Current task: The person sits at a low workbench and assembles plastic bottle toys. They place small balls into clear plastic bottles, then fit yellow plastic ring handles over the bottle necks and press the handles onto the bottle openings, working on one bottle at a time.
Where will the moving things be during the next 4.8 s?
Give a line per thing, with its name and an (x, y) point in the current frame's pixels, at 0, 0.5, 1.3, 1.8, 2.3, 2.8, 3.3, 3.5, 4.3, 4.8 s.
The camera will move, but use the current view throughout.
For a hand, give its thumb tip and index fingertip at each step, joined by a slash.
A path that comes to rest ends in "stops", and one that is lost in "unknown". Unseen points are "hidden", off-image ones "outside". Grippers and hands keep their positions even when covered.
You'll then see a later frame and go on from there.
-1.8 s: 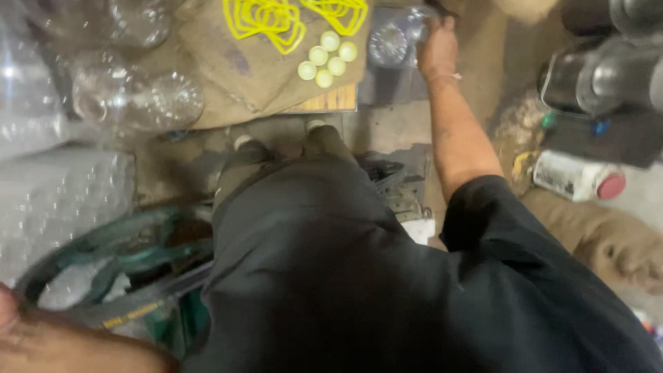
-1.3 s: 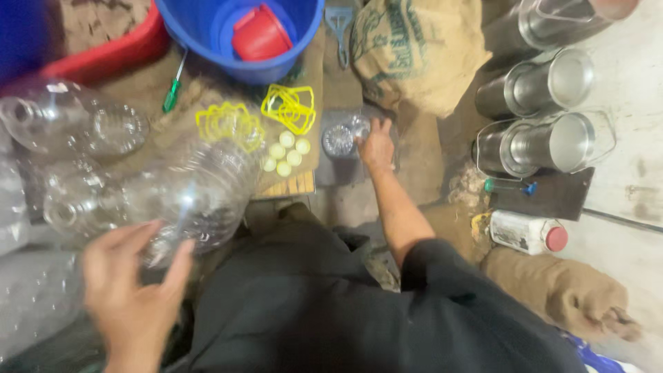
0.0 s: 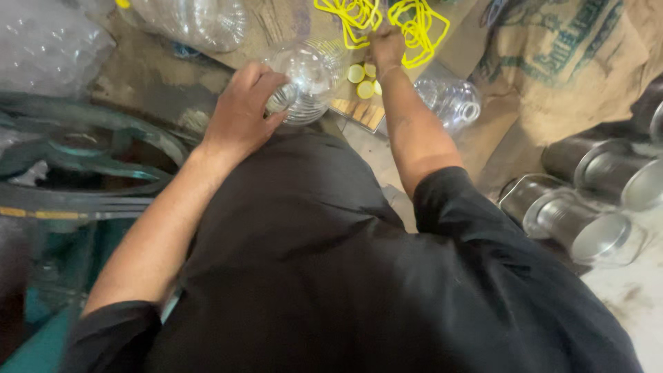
large clear plastic bottle: (302, 81) (301, 95) (292, 81) (279, 89) (265, 100) (265, 100) (267, 96) (268, 95) (271, 90) (278, 90)
yellow plastic ring handle: (352, 12) (341, 9) (301, 14) (240, 36) (231, 44) (233, 77) (232, 80) (242, 77) (275, 101) (289, 102)
yellow plastic ring handle: (344, 8) (333, 4) outside (226, 19) (224, 34) (228, 64) (227, 69) (234, 66) (224, 61) (212, 55)
left hand: (286, 112)/(285, 79) (287, 126)/(290, 89) (288, 103)/(299, 65) (276, 58)/(290, 40) (266, 38)/(286, 36) (275, 74)/(288, 71) (265, 89)/(282, 77) (273, 84)/(285, 77) (246, 45)/(265, 66) (229, 28)/(236, 56)
right hand: (365, 22)/(374, 21) (355, 14)/(355, 16) (331, 53)/(328, 47) (309, 104)/(294, 65) (287, 85)/(313, 33) (252, 110)/(285, 32) (258, 110)/(263, 49) (263, 106)/(257, 47) (281, 108)/(304, 63) (289, 109)/(313, 73)

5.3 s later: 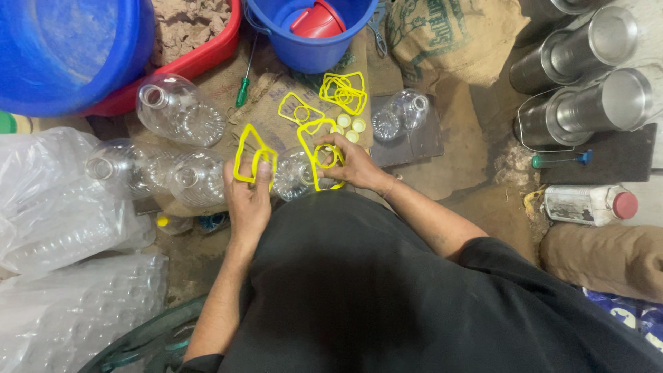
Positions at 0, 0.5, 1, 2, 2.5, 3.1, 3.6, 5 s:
large clear plastic bottle: (306, 169) (304, 170) (305, 168) (303, 164) (293, 147) (293, 144) (292, 146) (292, 152)
yellow plastic ring handle: (324, 155) (324, 156) (326, 153) (324, 146) (313, 134) (299, 149) (298, 151) (301, 156)
yellow plastic ring handle: (255, 159) (237, 163) (269, 170) (260, 181) (278, 195) (283, 181) stops
left hand: (264, 166)/(264, 162) (255, 165)/(250, 162) (279, 182)/(254, 167) (261, 178)/(269, 173) (281, 168)/(281, 158) (286, 153)/(285, 144) (294, 151)/(288, 150) (297, 162)/(291, 158)
right hand: (319, 175)/(316, 144) (321, 173)/(316, 145) (320, 169)/(317, 140) (318, 162)/(316, 135) (309, 149)/(308, 123) (301, 170)/(294, 136) (298, 175)/(291, 138) (304, 149)/(307, 150)

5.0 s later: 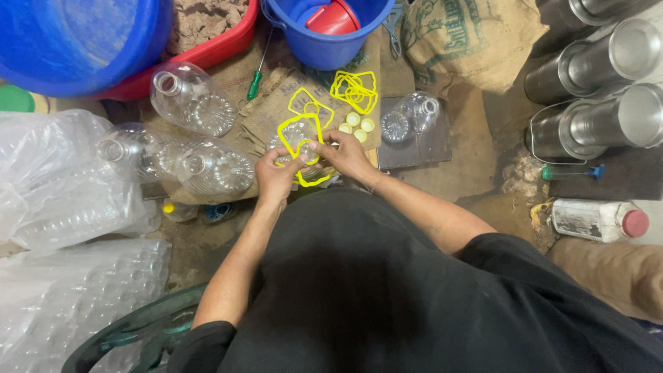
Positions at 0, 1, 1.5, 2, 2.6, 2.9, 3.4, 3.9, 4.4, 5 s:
yellow plastic ring handle: (287, 170) (281, 175) (268, 171) (268, 170) (277, 175) (281, 177) (289, 181) stops

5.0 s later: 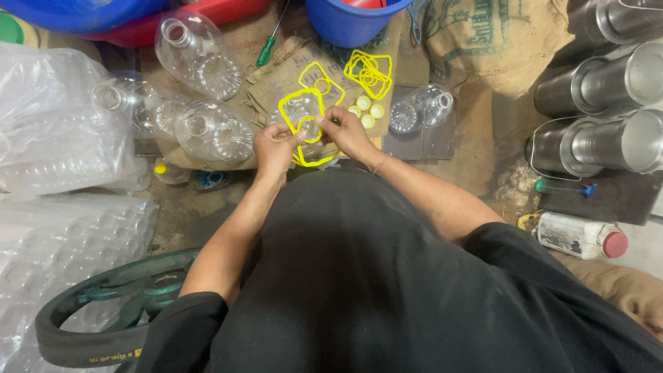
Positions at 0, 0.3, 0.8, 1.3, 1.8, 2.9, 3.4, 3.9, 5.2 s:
large clear plastic bottle: (301, 122) (301, 123) (305, 122) (305, 121) (305, 120) (300, 124) (298, 125) (294, 127) (292, 137)
yellow plastic ring handle: (309, 128) (309, 128) (312, 129) (314, 127) (314, 128) (311, 133) (313, 134) (311, 137) (312, 150)
yellow plastic ring handle: (293, 155) (293, 155) (295, 154) (294, 151) (282, 155) (259, 132) (258, 133) (256, 128) (255, 160)
left hand: (304, 134)/(298, 127) (304, 134)/(298, 127) (307, 136)/(302, 127) (309, 134)/(301, 128) (307, 135)/(300, 131) (308, 144)/(297, 135) (314, 146)/(298, 131) (311, 148)/(295, 132) (299, 146)/(294, 156)
right hand: (318, 118)/(321, 125) (316, 118)/(320, 125) (320, 116)/(322, 124) (320, 115)/(322, 123) (319, 115)/(320, 123) (319, 123)/(323, 128) (317, 121)/(321, 128) (318, 125)/(322, 132) (320, 137)/(326, 145)

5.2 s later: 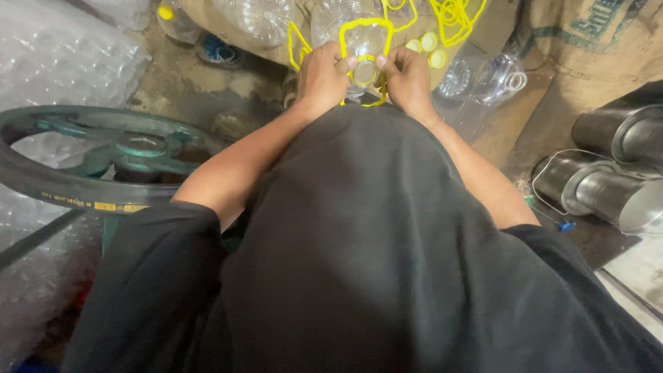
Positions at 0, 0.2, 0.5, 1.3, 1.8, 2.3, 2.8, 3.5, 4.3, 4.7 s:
large clear plastic bottle: (350, 41) (349, 42) (349, 42) (348, 43) (351, 40) (352, 35) (352, 31) (355, 28) (360, 25) (360, 21)
yellow plastic ring handle: (365, 68) (365, 69) (366, 69) (366, 71) (368, 69) (372, 63) (372, 56) (377, 48) (380, 45) (381, 42)
yellow plastic ring handle: (299, 49) (298, 51) (297, 55) (301, 61) (307, 60) (310, 54) (307, 46) (313, 39) (310, 31) (312, 21)
left hand: (354, 56)/(342, 66) (355, 58)/(341, 63) (355, 62)/(342, 62) (356, 65)/(342, 64) (362, 62)/(342, 70) (369, 51)/(354, 58) (368, 45)/(350, 48) (365, 51)/(357, 57) (367, 49)/(357, 51) (364, 47)/(352, 46)
right hand: (380, 57)/(382, 70) (380, 56)/(380, 71) (380, 57)/(381, 76) (381, 58)/(375, 85) (383, 58)/(400, 60) (363, 89)/(379, 55) (365, 80)/(376, 54) (369, 68)/(386, 39) (374, 67)/(388, 28) (375, 66)/(387, 28)

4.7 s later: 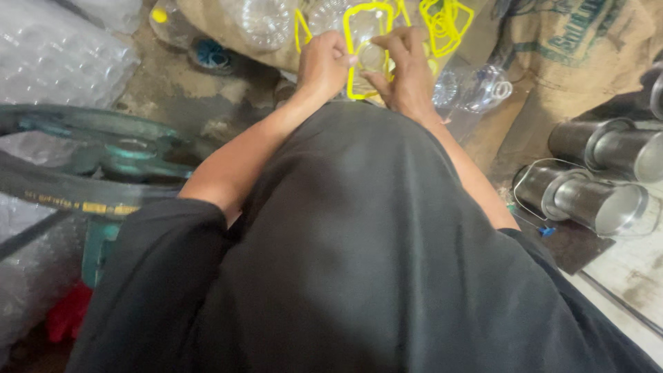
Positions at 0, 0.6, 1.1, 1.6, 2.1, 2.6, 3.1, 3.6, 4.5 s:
large clear plastic bottle: (350, 33) (353, 36) (357, 33) (389, 65) (422, 58) (466, 42) (534, 57) (648, 203) (545, 182)
yellow plastic ring handle: (371, 54) (362, 54) (369, 52) (396, 60) (427, 75) (474, 84) (589, 122) (661, 240) (584, 220)
yellow plastic ring handle: (302, 32) (301, 28) (306, 24) outside outside (405, 1) (362, 29) (315, 30) (346, 86)
left hand: (354, 59)/(342, 58) (349, 59)/(339, 58) (352, 65)/(342, 59) (400, 22)/(389, 15) (461, 26)/(452, 24) (429, 74)/(424, 68) (373, 94)/(375, 85) (345, 97)/(331, 93) (371, 124)/(363, 120)
right hand: (365, 78)/(377, 41) (363, 81)/(364, 42) (369, 81)/(374, 49) (402, 94)/(395, 59) (433, 111)/(427, 82) (459, 105)/(489, 72) (585, 123)/(627, 127) outside (585, 223)/(599, 229)

